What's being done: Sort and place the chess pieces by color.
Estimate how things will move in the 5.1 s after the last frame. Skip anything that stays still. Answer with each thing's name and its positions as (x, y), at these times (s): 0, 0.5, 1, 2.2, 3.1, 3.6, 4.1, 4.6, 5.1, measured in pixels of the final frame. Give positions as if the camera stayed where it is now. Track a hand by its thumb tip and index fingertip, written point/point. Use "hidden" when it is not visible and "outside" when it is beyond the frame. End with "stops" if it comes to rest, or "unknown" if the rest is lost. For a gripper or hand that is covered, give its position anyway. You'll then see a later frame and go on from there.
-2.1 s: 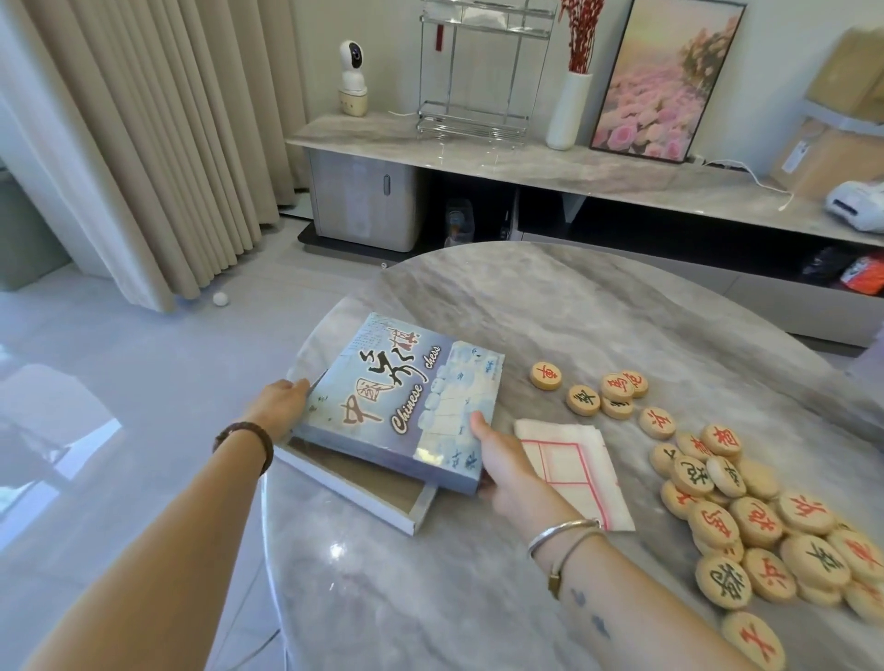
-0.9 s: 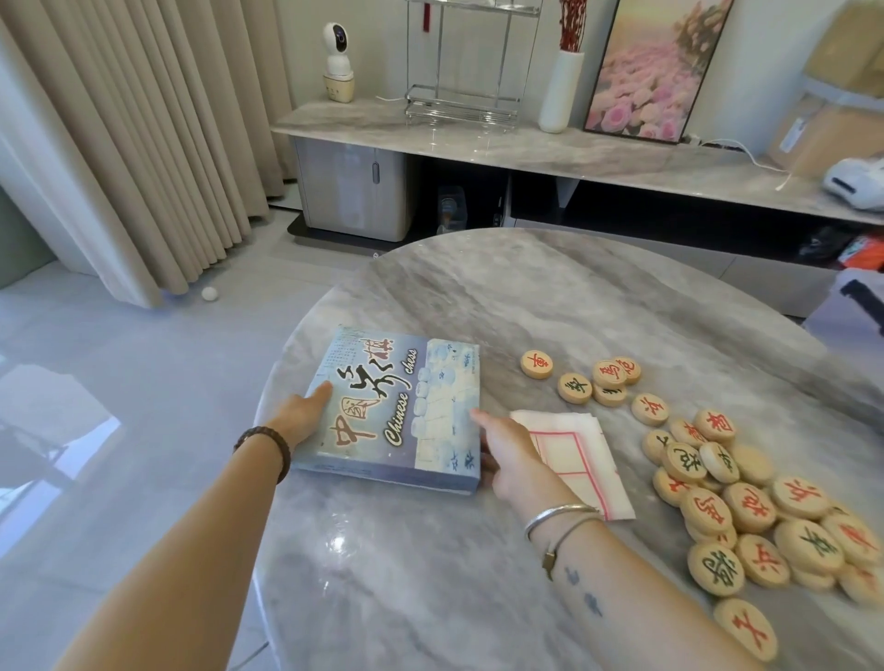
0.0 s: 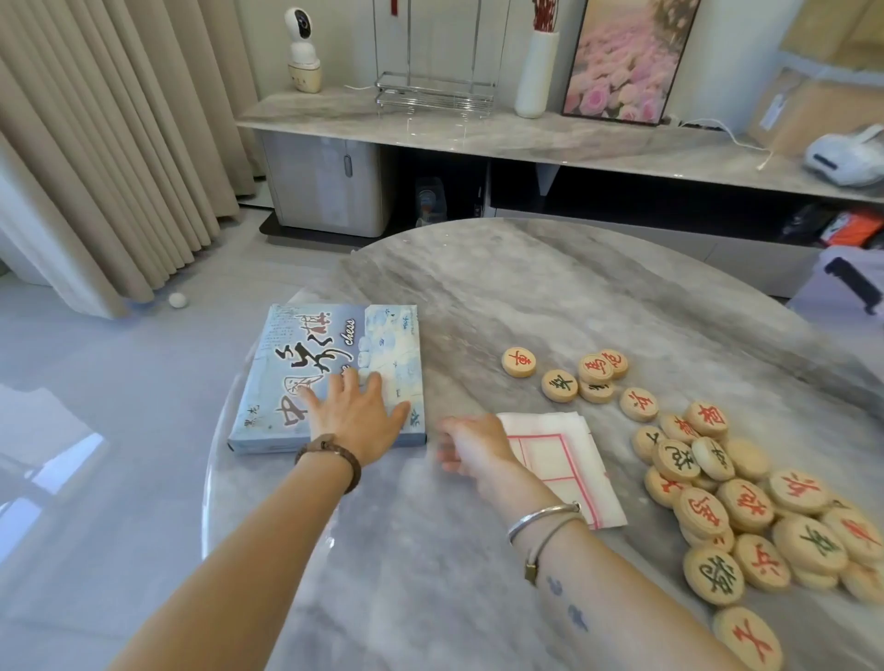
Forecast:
folded white board sheet with red lines: (559, 468) (498, 488) (463, 497) stops
red horse chess piece: (700, 510) (700, 510) hidden hidden (573, 481) hidden hidden hidden hidden
red horse chess piece: (595, 368) (595, 368) (595, 368) (595, 368) (588, 439) (582, 484) (554, 460) (364, 472) (378, 439)
left hand: (405, 395)/(374, 379) (553, 458)/(562, 406) (542, 487)/(531, 443) (617, 519)/(600, 480) (581, 494)/(564, 447) (580, 501)/(560, 457) (568, 484)/(546, 444) (377, 470)/(360, 443) (376, 446)/(370, 410)
right hand: (435, 419)/(431, 426) (560, 463)/(541, 457) (664, 490)/(694, 473) (685, 512)/(677, 466) (601, 389)/(599, 371) (579, 491)/(585, 459) (572, 464)/(559, 447) (449, 462)/(450, 441) (508, 425)/(513, 400)

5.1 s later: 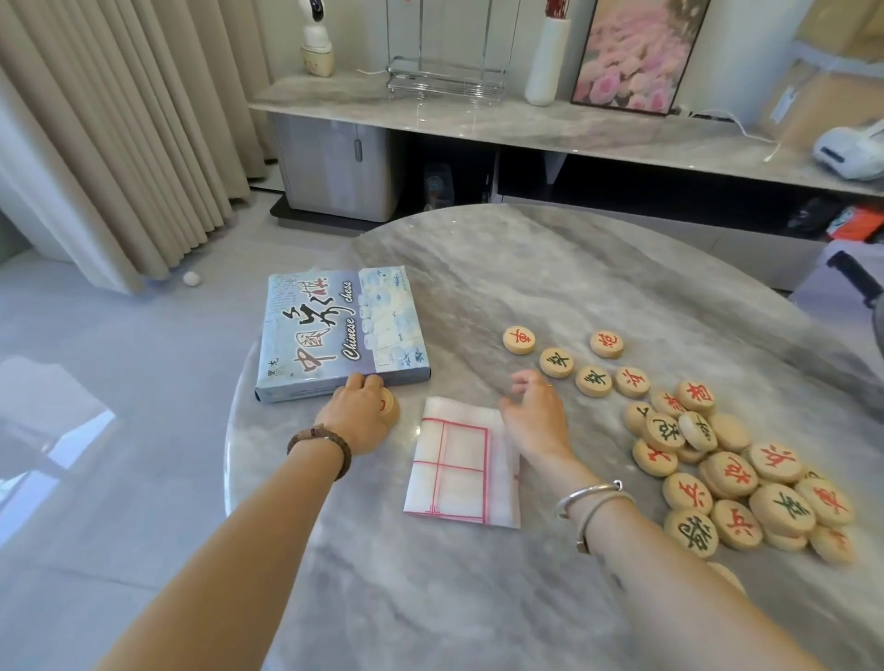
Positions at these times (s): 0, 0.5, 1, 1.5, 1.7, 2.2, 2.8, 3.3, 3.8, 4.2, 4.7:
folded white board sheet with red lines: (464, 461) (464, 461) (488, 509) (519, 571) stops
red chariot chess piece: (519, 339) (516, 337) (511, 385) (468, 417) (464, 415) (455, 411) (444, 405) (433, 399) stops
red soldier chess piece: (631, 380) (631, 380) (631, 380) (631, 380) (631, 380) (623, 386) (467, 413) (468, 408) (469, 404) (461, 361) (449, 365)
red cannon chess piece: (605, 343) (605, 343) (605, 343) (605, 343) (605, 343) (605, 343) (605, 343) (605, 341) (621, 345) (487, 414) (454, 422)
left hand: (383, 411)/(379, 380) (453, 385)/(438, 345) (513, 455)/(495, 422) (474, 414)/(476, 390) (469, 403)/(461, 390) (470, 408)/(453, 381) (442, 408)/(435, 381) (492, 410)/(511, 390) (482, 406)/(473, 377) (465, 364)/(460, 334) (445, 367)/(447, 348)
right hand: (507, 396)/(513, 373) (511, 356)/(513, 321) (504, 386)/(508, 358) (498, 412)/(496, 364) (578, 386)/(579, 353) (622, 379)/(638, 368) (476, 423)/(471, 367) (611, 367)/(600, 332) (623, 359)/(622, 335) (480, 415)/(493, 381) (451, 430)/(457, 379)

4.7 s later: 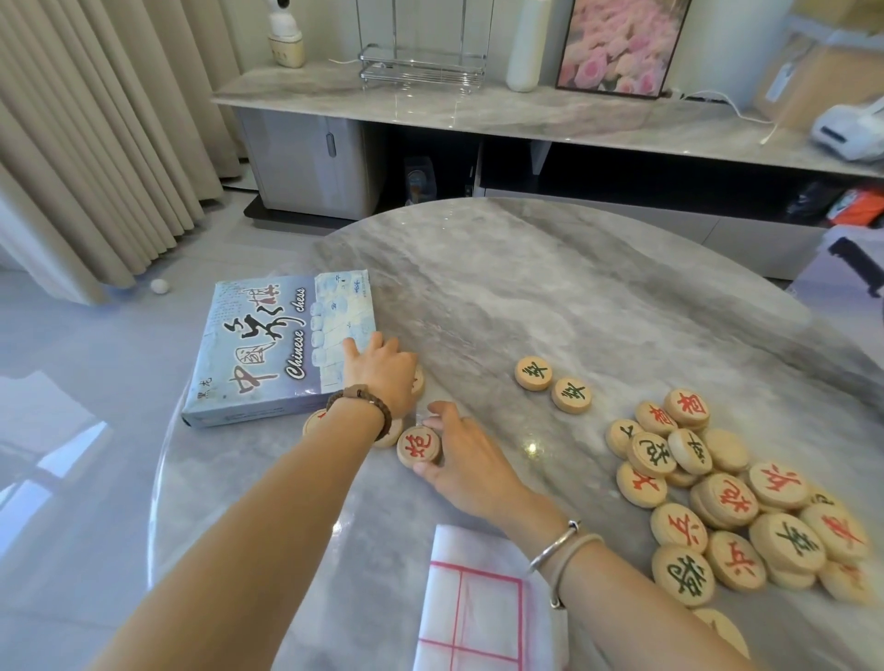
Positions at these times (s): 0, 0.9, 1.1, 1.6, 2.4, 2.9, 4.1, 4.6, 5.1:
red soldier chess piece: (413, 380) (395, 380) stops
red cannon chess piece: (418, 445) (375, 464) stops
red elephant chess piece: (687, 407) (687, 407) (687, 407) hidden hidden (423, 404) stops
red elephant chess piece: (656, 418) (656, 418) (656, 418) hidden hidden (418, 419) hidden hidden hidden
black cannon chess piece: (652, 452) (652, 452) (652, 452) (652, 452) (652, 452) (652, 452) hidden (503, 425) (490, 432)
black soldier chess piece: (689, 450) (689, 450) (689, 450) (689, 450) (689, 450) (689, 450) (670, 452) (580, 400) (542, 350)
black soldier chess piece: (572, 394) (572, 394) (572, 394) (572, 394) (572, 394) (572, 394) (572, 394) (572, 394) (533, 363)
left hand: (409, 383)/(412, 360) (423, 369)/(428, 337) (498, 393)/(502, 360) (605, 433)/(608, 401) (446, 435)/(438, 365) (400, 451)/(397, 382) (653, 471)/(636, 432) (509, 437)/(495, 397) (501, 442)/(488, 396)
right hand: (412, 456)/(421, 397) (438, 428)/(447, 383) (564, 393)/(570, 356) (640, 414)/(646, 400) (442, 429)/(457, 389) (417, 423)/(426, 381) (663, 468)/(653, 416) (563, 400)/(586, 380) (528, 360)/(551, 338)

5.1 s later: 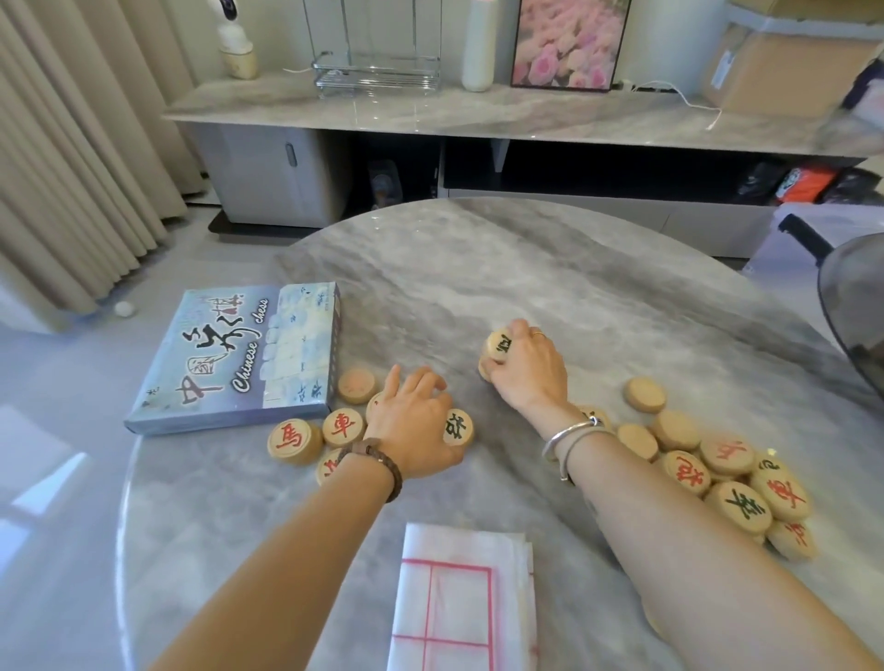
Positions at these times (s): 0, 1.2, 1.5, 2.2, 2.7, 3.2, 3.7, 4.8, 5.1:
black cannon chess piece: (456, 427) (290, 512) (292, 509) (276, 536) stops
black soldier chess piece: (501, 344) (318, 523) stops
black advisor chess piece: (590, 422) (590, 422) (590, 422) (590, 422) (590, 422) (518, 441) (388, 467) (385, 509) (385, 509)
red advisor chess piece: (602, 465) (602, 465) (602, 465) (602, 465) (594, 461) (529, 429) (400, 457) (417, 457) (421, 451)
left hand: (466, 437)/(454, 393) (304, 510)/(289, 479) (292, 526)/(287, 477) (347, 423)/(338, 409) (541, 461)/(540, 436) (491, 418)/(496, 391) (344, 349)/(360, 331) (357, 394)/(374, 387) (396, 416)/(413, 416)
right hand: (490, 355)/(512, 331) (314, 534)/(335, 480) (319, 542)/(334, 478) (465, 486)/(468, 438) (574, 463)/(614, 436) (518, 442)/(538, 410) (379, 471)/(407, 427) (404, 465)/(421, 433) (419, 455)/(435, 427)

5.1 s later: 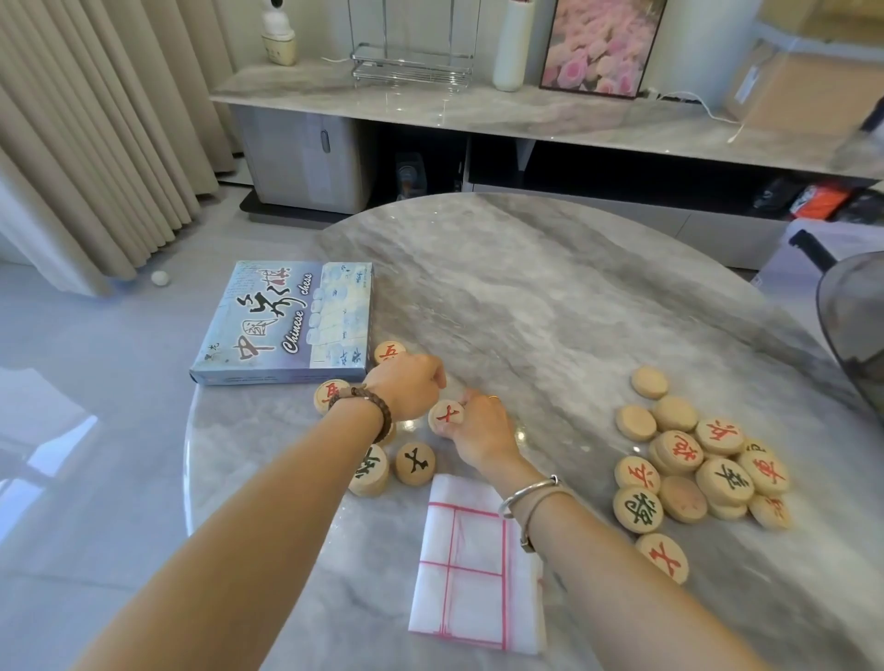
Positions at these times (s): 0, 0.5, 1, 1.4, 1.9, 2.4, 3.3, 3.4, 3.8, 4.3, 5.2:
folded white board sheet with red lines: (479, 563) (479, 563) (479, 563) (479, 563) (479, 563) (479, 563) (489, 622) (488, 606) stops
red advisor chess piece: (446, 416) (427, 422) stops
black general chess piece: (638, 508) (638, 508) (646, 469) (562, 428) (480, 408) (456, 466) (379, 535) stops
red soldier chess piece: (637, 475) (637, 475) (632, 477) (546, 440) (444, 396) (420, 384) (429, 386) (427, 388) (463, 388) (422, 359) (388, 349)
left hand: (428, 382)/(441, 385) (538, 427)/(548, 424) (608, 479)/(612, 449) (544, 419)/(545, 394) (414, 375)/(439, 378) (390, 365)/(414, 367) (398, 363)/(421, 362) (397, 367)/(421, 367) (384, 362)/(399, 363) (324, 349)/(349, 340) (470, 338)/(486, 337)
right hand: (444, 419)/(459, 398) (599, 439)/(640, 422) (632, 468)/(644, 440) (542, 439)/(559, 413) (445, 427)/(475, 392) (455, 486)/(446, 440) (366, 536)/(408, 492) (413, 457)/(439, 452) (444, 393)/(468, 373) (405, 366)/(428, 345) (549, 363)/(557, 336)

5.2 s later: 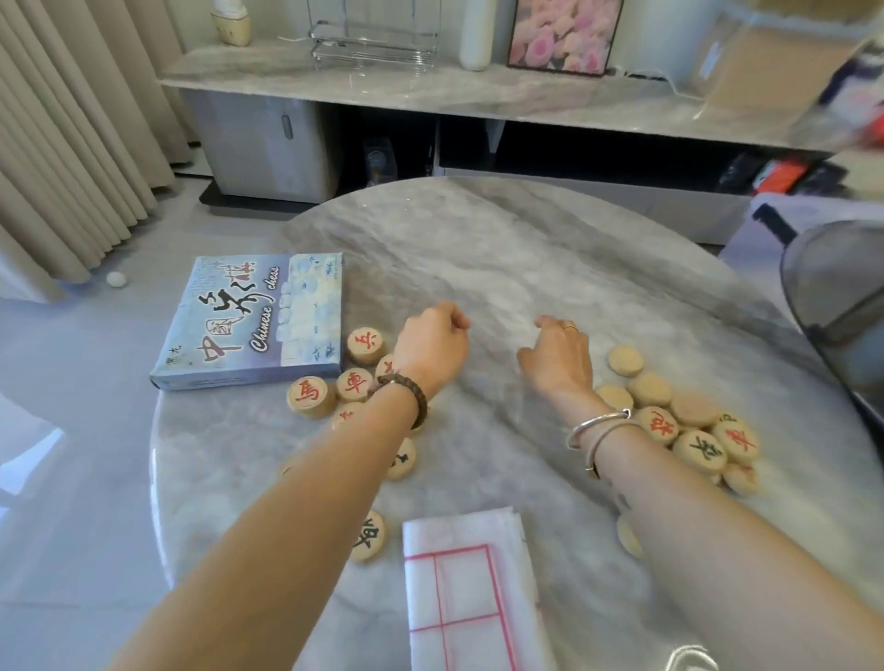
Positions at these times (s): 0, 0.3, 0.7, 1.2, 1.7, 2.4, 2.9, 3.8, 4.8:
black horse chess piece: (613, 398) (614, 404) (559, 418) (552, 429) hidden hidden (541, 433) stops
red soldier chess piece: (695, 408) (695, 408) (695, 408) (695, 408) (618, 389) (585, 420) stops
black elephant chess piece: (651, 390) (651, 390) (651, 390) hidden hidden hidden (561, 377) (518, 388) hidden
black elephant chess piece: hidden hidden hidden hidden hidden hidden (582, 371) (555, 384) (559, 392)
black cannon chess piece: (626, 360) (626, 360) (626, 360) (626, 360) (626, 360) (626, 360) (626, 360) (626, 360) (581, 376)
left hand: (448, 326)/(465, 323) (563, 382)/(572, 370) (533, 430)/(537, 394) (542, 412)/(521, 410) (575, 419)/(563, 375) (579, 421)/(570, 383) (588, 398)/(561, 336) (524, 396)/(519, 368) (556, 396)/(551, 371)
right hand: (530, 347)/(537, 319) (618, 405)/(609, 399) (549, 423)/(552, 405) (638, 374)/(636, 351) (610, 387)/(615, 364) (632, 395)/(644, 368) (566, 366)/(559, 364) (552, 373)/(565, 367) (596, 370)/(596, 378)

